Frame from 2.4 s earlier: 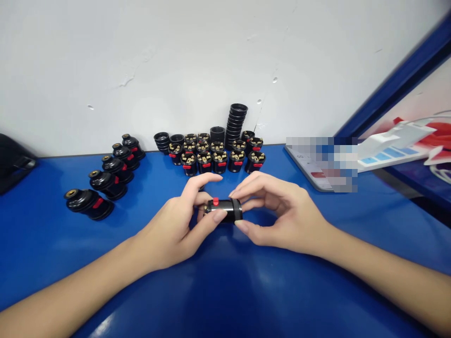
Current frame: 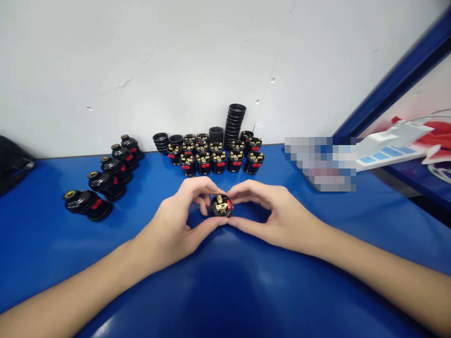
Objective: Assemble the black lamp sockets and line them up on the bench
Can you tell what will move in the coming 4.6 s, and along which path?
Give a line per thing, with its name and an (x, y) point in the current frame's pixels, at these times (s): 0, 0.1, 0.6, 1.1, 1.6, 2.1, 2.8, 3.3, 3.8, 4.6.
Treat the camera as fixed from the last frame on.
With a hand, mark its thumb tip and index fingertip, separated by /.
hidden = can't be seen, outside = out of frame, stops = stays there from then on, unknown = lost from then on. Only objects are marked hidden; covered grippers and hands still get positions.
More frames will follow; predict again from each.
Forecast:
black lamp socket body with red switch: (222, 207) (223, 207) (223, 211) (228, 197) (229, 205) (229, 206) (229, 210) (227, 205) stops
black domed socket cap: (197, 184) (197, 184) (198, 184) (207, 197) (210, 203) stops
left hand: (223, 219)/(217, 191) (222, 219)/(219, 191) (200, 192)/(199, 188) (210, 205)/(212, 195) (214, 200)/(215, 184) (220, 217)/(215, 186) (215, 208)/(217, 183) (219, 215)/(217, 179) (220, 216)/(219, 184) (217, 216)/(211, 192)
right hand: (230, 221)/(227, 200) (230, 218)/(227, 199) (227, 227)/(219, 198) (234, 210)/(226, 194) (239, 210)/(225, 199) (237, 211)/(226, 199) (236, 214)/(225, 198) (234, 217)/(229, 197) (231, 219)/(232, 200) (232, 220)/(233, 200)

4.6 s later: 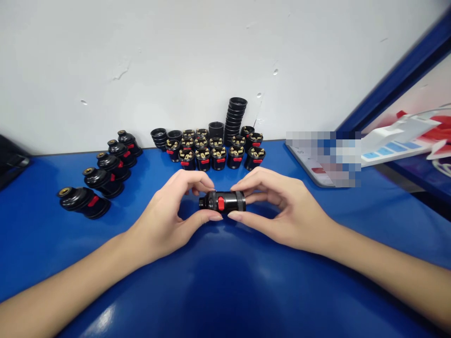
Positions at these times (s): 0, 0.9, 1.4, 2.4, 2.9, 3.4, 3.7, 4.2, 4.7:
black lamp socket body with red switch: (228, 202) (217, 203) (154, 168) (144, 144) stops
black domed socket cap: (207, 201) (208, 195) (147, 161) (142, 144) (140, 135) stops
black socket core with brass terminals and red switch: (173, 150) (173, 150) (173, 150) (173, 150) (170, 159) (191, 193) (214, 202) stops
left hand: (217, 213)/(210, 189) (207, 209)/(219, 193) (159, 160)/(153, 161) (158, 136)/(157, 122) (162, 166)/(173, 155) (182, 196)/(193, 197) (213, 187)/(208, 175) (171, 131)/(170, 135) (172, 131)/(171, 138)
right hand: (231, 217)/(233, 197) (231, 217)/(223, 205) (230, 215)/(230, 213) (230, 215)/(229, 214) (231, 215)/(230, 215) (230, 209)/(223, 184) (228, 215)/(224, 183) (226, 222)/(225, 182) (227, 221)/(226, 180)

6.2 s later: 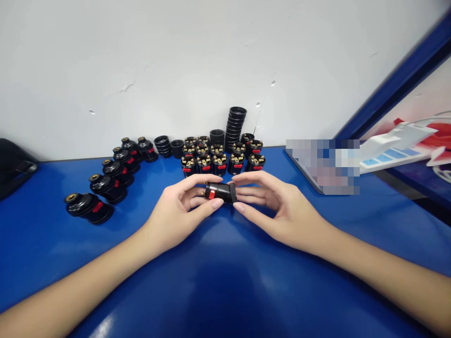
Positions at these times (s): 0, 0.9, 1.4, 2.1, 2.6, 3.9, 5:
black socket core with brass terminals and red switch: (213, 192) (213, 196) (215, 202) (214, 198) (215, 200) (217, 200) (213, 200)
black cylindrical socket sleeve: (228, 192) (230, 196) (231, 201) (232, 197) (234, 197) (234, 200) (230, 199)
left hand: (223, 200)/(221, 181) (229, 194)/(220, 194) (232, 189)/(217, 210) (229, 208)/(218, 192) (223, 213)/(226, 193) (217, 197)/(218, 181) (229, 205)/(215, 168)
right hand: (235, 208)/(234, 184) (235, 211)/(231, 189) (236, 215)/(232, 197) (236, 213)/(233, 189) stops

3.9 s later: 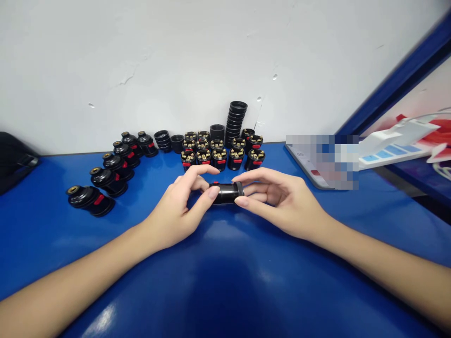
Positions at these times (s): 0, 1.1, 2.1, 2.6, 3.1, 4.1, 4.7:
black socket core with brass terminals and red switch: (216, 193) (212, 193) (214, 202) (211, 195) (215, 193) (215, 198) (214, 202)
left hand: (216, 190)/(218, 174) (228, 198)/(215, 162) (215, 185)/(220, 172) (228, 202)/(218, 169) (220, 204)/(217, 169) (216, 187)/(219, 176) (216, 188)/(222, 179)
right hand: (235, 202)/(234, 183) (231, 205)/(232, 185) (230, 210)/(228, 188) (231, 206)/(231, 186) (232, 202)/(233, 185) (231, 209)/(229, 189) (230, 210)/(227, 188)

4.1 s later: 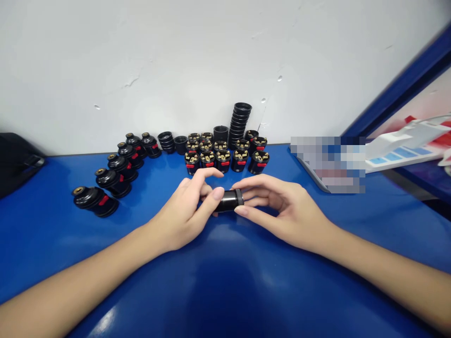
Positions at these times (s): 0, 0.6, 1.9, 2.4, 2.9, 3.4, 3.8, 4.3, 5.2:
black socket core with brass terminals and red switch: (219, 201) (218, 205) (216, 200) (218, 201) (218, 196) (221, 198) (220, 196) (228, 199) (235, 202)
black cylindrical socket sleeve: (234, 199) (233, 200) (235, 199) (235, 199) (236, 197) (238, 197) (237, 196) (239, 207) (231, 213)
left hand: (220, 190)/(223, 179) (221, 191)/(226, 182) (230, 203)/(227, 172) (235, 219)/(227, 171) (227, 205)/(223, 173) (226, 208)/(217, 199) (222, 207)/(223, 186) (224, 213)/(234, 191) (164, 139)/(166, 136)

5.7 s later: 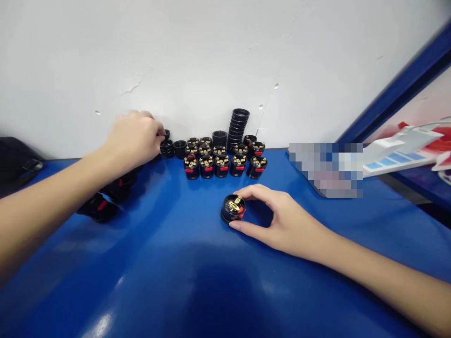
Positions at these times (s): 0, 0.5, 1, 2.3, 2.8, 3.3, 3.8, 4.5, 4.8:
black socket core with brass terminals and red switch: (234, 207) (233, 206) (228, 199) (223, 208) (224, 209) (224, 209) (222, 213) (221, 213) (223, 209)
black cylindrical socket sleeve: (230, 218) (229, 217) (237, 208) (237, 207) (239, 207) (239, 207) (238, 211) (236, 211) (236, 206)
black domed socket cap: (163, 135) (202, 194) (206, 199) (209, 206) (211, 207) (211, 208) (209, 209) (208, 210) (210, 206)
left hand: (159, 137)/(162, 141) (202, 202)/(203, 203) (210, 208)/(212, 204) (218, 219)/(224, 195) (216, 217)/(220, 189) (217, 220)/(221, 187) (216, 213)/(218, 188) (216, 216)/(199, 214) (213, 210)/(208, 199)

